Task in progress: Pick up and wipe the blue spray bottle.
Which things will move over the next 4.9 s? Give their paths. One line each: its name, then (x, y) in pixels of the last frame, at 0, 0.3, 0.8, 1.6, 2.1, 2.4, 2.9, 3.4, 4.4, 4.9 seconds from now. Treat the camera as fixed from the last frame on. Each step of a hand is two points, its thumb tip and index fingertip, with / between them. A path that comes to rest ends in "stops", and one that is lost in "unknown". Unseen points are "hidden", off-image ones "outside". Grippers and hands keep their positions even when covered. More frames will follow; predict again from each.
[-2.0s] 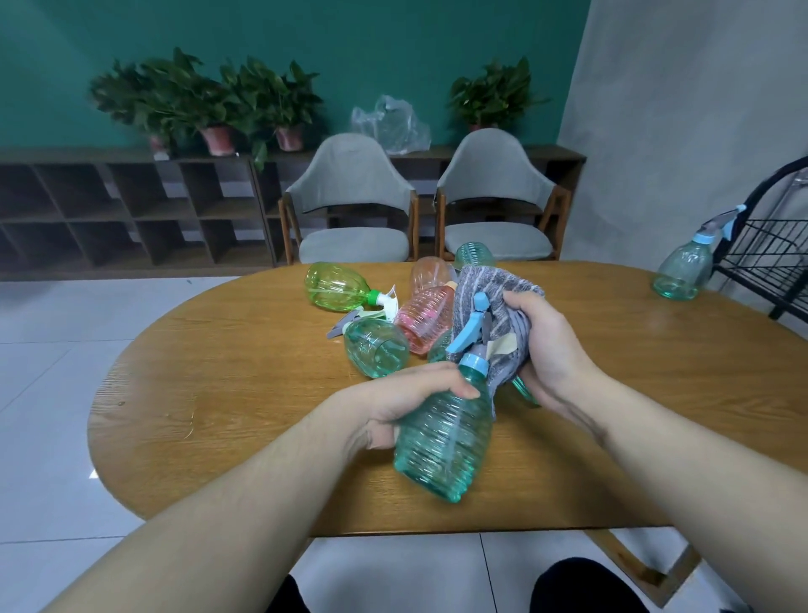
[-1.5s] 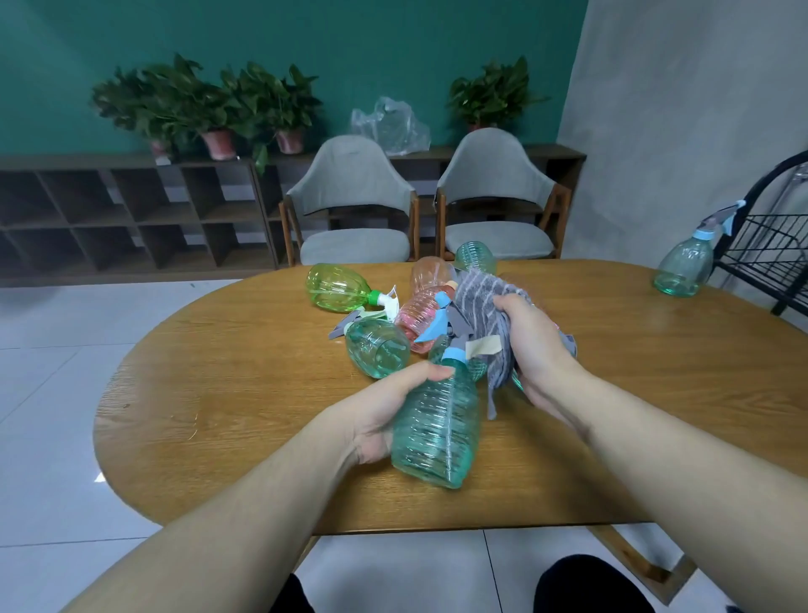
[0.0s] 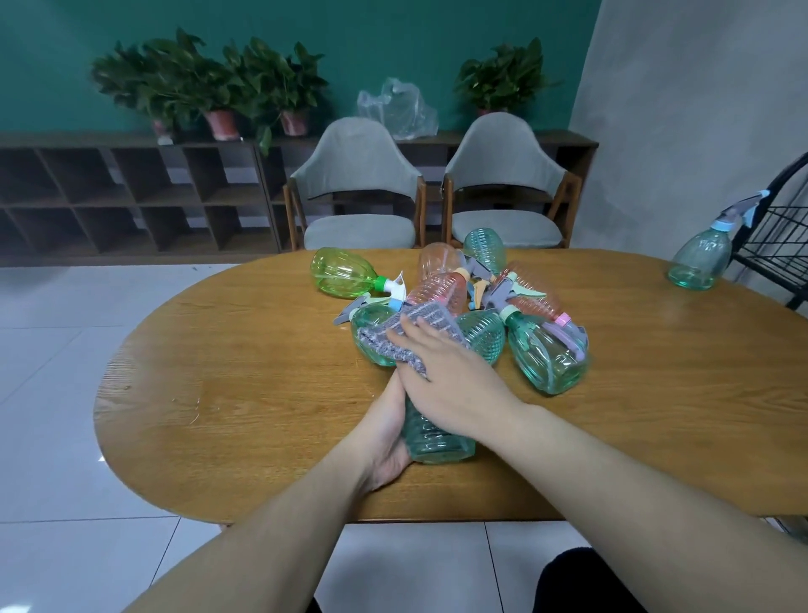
ribbed teal spray bottle with blue trigger: (436, 411) (438, 412) (437, 413) (429, 390) (426, 390) (426, 391) (419, 382) (417, 387) (419, 389) (413, 389)
gray striped cloth: (410, 336) (402, 331) (374, 348) (420, 337) (418, 360) (425, 384) (412, 378) (411, 385) (423, 368) (408, 391)
left hand: (415, 357)/(451, 372) (416, 356)/(449, 371) (418, 364)/(452, 371) (402, 347)/(447, 354) (411, 368)/(437, 362) (400, 362)/(450, 372) (407, 367)/(437, 360) (396, 365)/(438, 363) (410, 366)/(442, 361) (388, 363)/(442, 373)
right hand: (397, 357)/(383, 319) (393, 360)/(371, 323) (373, 338)/(369, 362) (405, 331)/(406, 311) (403, 387)/(392, 352) (414, 435)/(394, 402) (408, 383)/(396, 341) (406, 415)/(390, 379) (417, 354)/(407, 316) (402, 436)/(378, 413)

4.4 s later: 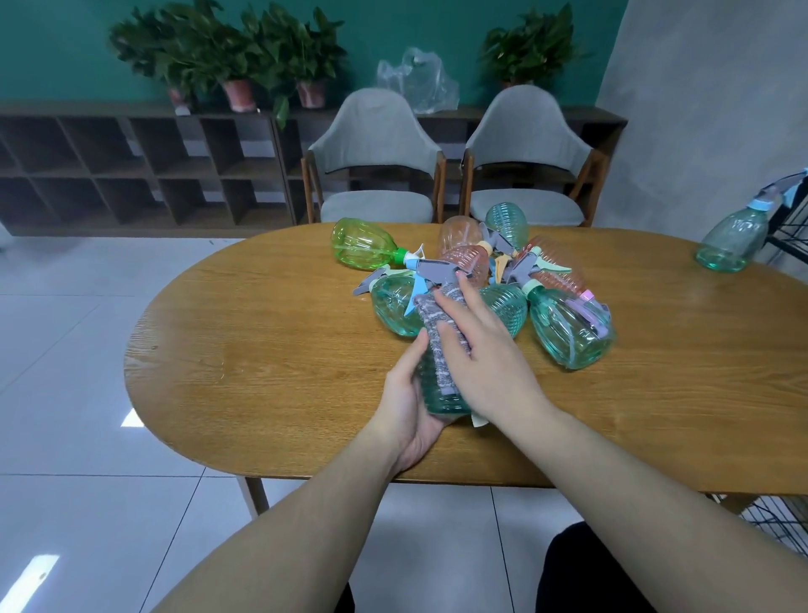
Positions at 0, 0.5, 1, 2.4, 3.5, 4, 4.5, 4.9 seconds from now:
gray striped cloth: (446, 335) (431, 357) (442, 363) (446, 366) (438, 374) (452, 370) (440, 346) (443, 377)
left hand: (433, 334)/(464, 331) (410, 330)/(465, 342) (421, 332)/(462, 336) (420, 327)/(467, 339) (409, 331)/(466, 348) (426, 335)/(461, 339) (424, 339)/(458, 331) (419, 337)/(469, 344)
right hand: (441, 321)/(431, 284) (424, 400)/(400, 378) (440, 362)/(421, 332) (447, 381)/(427, 354) (439, 416)/(412, 397) (449, 365)/(431, 333) (432, 333)/(421, 294) (443, 409)/(418, 379)

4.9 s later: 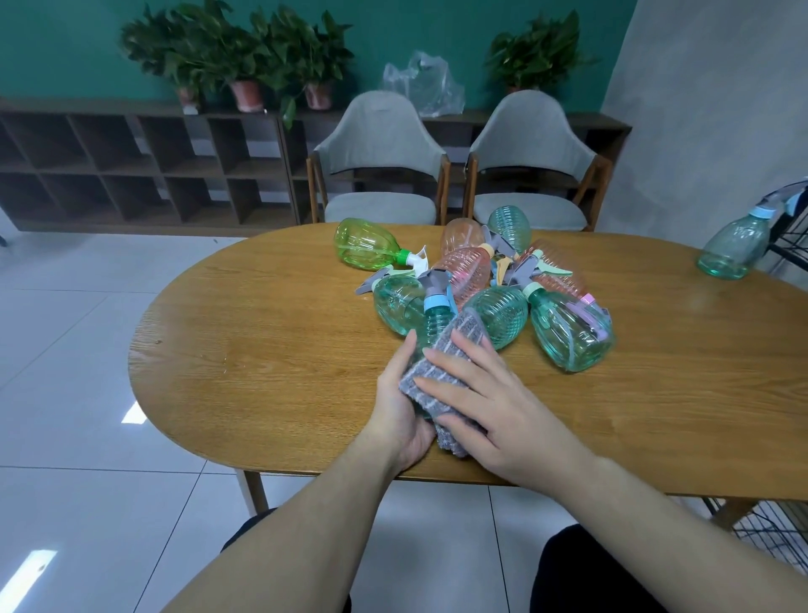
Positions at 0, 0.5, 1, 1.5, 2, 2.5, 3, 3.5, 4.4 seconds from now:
gray striped cloth: (443, 375) (448, 372) (443, 341) (439, 381) (446, 368) (435, 344) (445, 385) (444, 356) (448, 379)
left hand: (420, 336)/(469, 344) (432, 333)/(473, 345) (427, 337)/(461, 334) (412, 333)/(466, 345) (419, 336)/(453, 337) (424, 339)/(452, 328) (414, 324)/(452, 341) stops
right hand: (442, 406)/(418, 376) (447, 390)/(425, 361) (430, 326)/(420, 292) (439, 411)/(415, 382) (445, 366)/(427, 331) (427, 337)/(418, 295) (454, 414)/(425, 391) (444, 351)/(430, 313) (456, 411)/(431, 375)

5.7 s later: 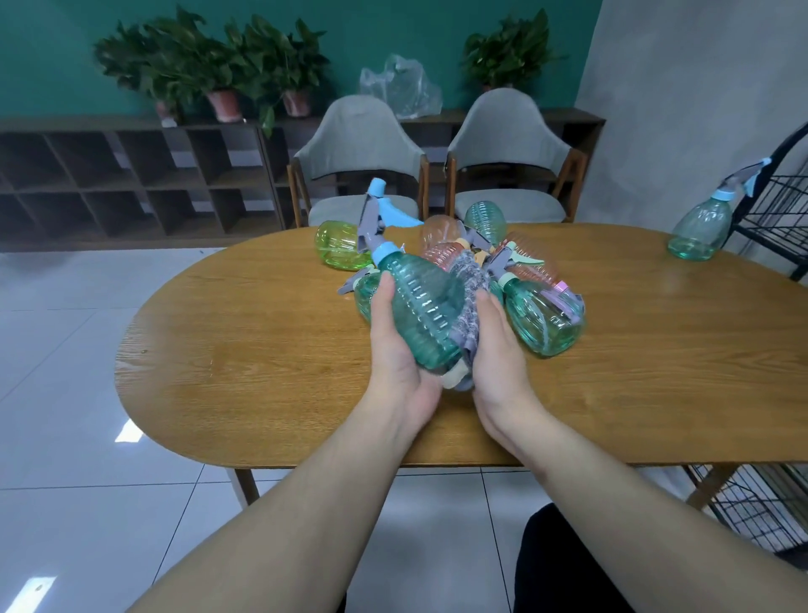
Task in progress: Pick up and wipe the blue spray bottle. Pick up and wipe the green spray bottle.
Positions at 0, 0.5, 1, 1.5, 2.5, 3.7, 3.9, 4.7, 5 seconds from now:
ribbed teal spray bottle with blue trigger: (423, 301) (433, 282) (477, 238) (612, 205) (668, 225) stops
gray striped cloth: (468, 316) (469, 341) (539, 305) (677, 275) (706, 279) (583, 282) (581, 290) (642, 314) (649, 324)
left hand: (402, 275)/(450, 281) (451, 278)/(425, 268) (509, 247)/(460, 222) (655, 208)/(604, 190) (703, 233)/(649, 204) (497, 279)/(478, 274) (510, 280)/(476, 273) (592, 284)/(545, 281) (594, 309)/(550, 282)
right hand: (474, 295)/(448, 286) (497, 267)/(439, 270) (540, 258)/(526, 270) (695, 240)/(692, 245) (709, 245)/(696, 260) (592, 241)/(579, 253) (588, 248)/(573, 262) (652, 280)/(634, 291) (659, 290)/(644, 298)

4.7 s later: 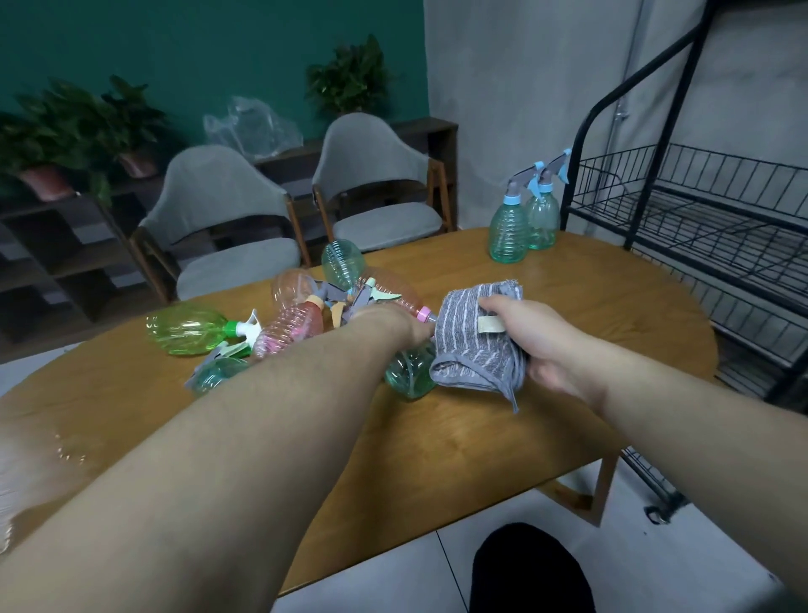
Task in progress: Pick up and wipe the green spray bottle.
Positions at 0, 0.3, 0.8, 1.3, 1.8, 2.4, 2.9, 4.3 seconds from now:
gray striped cloth: (478, 339) (487, 348) (482, 354) (439, 324) (384, 352) (435, 327) (421, 322) (418, 343)
smooth green spray bottle with mint trigger: (409, 363) (408, 367) (391, 388) (369, 412) (385, 401) (373, 443) (376, 446) (354, 399)
left hand: (435, 315)/(398, 317) (444, 339)/(404, 317) (420, 404)/(407, 349) (404, 428)/(384, 382) (401, 427)/(389, 382) (406, 427)/(401, 395) (394, 421)/(395, 389) (385, 402)/(359, 348)
right hand: (476, 304)/(468, 317) (485, 313)/(478, 322) (481, 327)/(474, 332) (441, 297)/(442, 316) (396, 362)/(359, 339) (427, 297)/(420, 310) (421, 292)/(400, 312) (428, 356)/(392, 322)

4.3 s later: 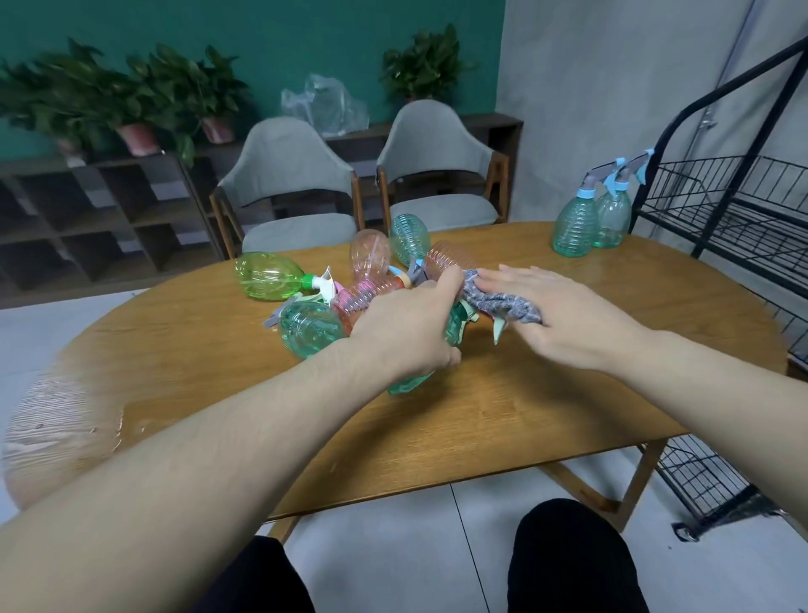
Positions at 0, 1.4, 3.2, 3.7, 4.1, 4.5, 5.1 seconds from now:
gray striped cloth: (499, 302) (516, 283) (426, 291) (419, 292) (421, 277) (497, 268) (437, 302)
smooth green spray bottle with mint trigger: (425, 350) (422, 357) hidden hidden hidden (430, 337) (446, 363)
right hand: (508, 315)/(476, 281) (513, 255)/(499, 263) (425, 305)/(408, 272) (409, 291)/(402, 297) (415, 262)/(432, 300) (515, 221)/(483, 232) (402, 303)/(419, 281)

